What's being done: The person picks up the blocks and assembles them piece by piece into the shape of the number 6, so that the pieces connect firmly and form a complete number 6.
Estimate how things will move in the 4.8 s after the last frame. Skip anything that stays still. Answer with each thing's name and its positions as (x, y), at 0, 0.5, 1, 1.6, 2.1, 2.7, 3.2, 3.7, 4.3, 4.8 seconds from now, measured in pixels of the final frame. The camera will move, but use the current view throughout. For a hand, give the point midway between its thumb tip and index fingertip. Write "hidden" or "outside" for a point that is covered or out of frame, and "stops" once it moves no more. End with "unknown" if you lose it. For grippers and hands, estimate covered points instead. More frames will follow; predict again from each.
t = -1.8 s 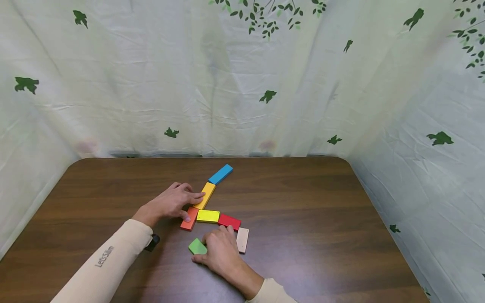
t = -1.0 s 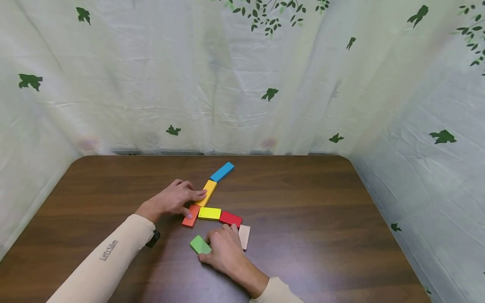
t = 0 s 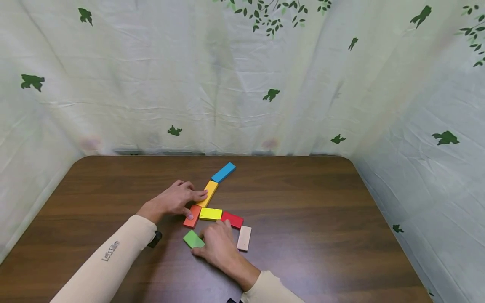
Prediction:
purple block: hidden (235, 252) (235, 252) (235, 252) (235, 252) (235, 252) (235, 252) (226, 256) (222, 252) (217, 250)
right hand: (190, 247) (186, 245) (185, 245) (186, 245) (185, 245) (185, 245) (200, 242) (216, 255) (214, 254) (209, 251)

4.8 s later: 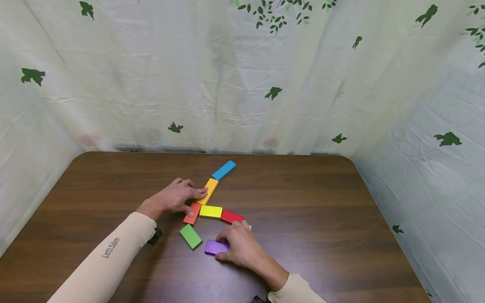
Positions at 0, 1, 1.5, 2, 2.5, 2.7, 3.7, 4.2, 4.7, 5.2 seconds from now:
plain wooden block: (250, 228) (250, 228) (250, 228) (250, 228) (250, 228) (242, 235) (242, 235) (242, 238) (238, 240) (235, 239)
right hand: (209, 248) (203, 247) (202, 248) (202, 248) (221, 234) (232, 231) (237, 236) (235, 240) (232, 242) (229, 242)

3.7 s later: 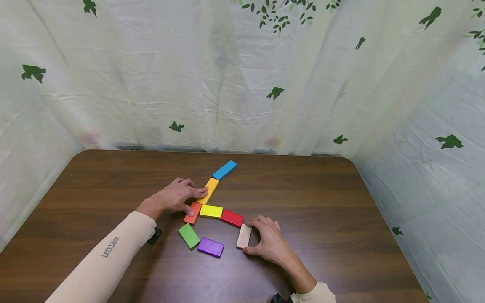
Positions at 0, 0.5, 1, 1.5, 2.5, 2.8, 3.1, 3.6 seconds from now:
plain wooden block: (244, 236) (243, 238) (239, 241) (236, 240) stops
right hand: (238, 237) (236, 240) (233, 242) (230, 242) stops

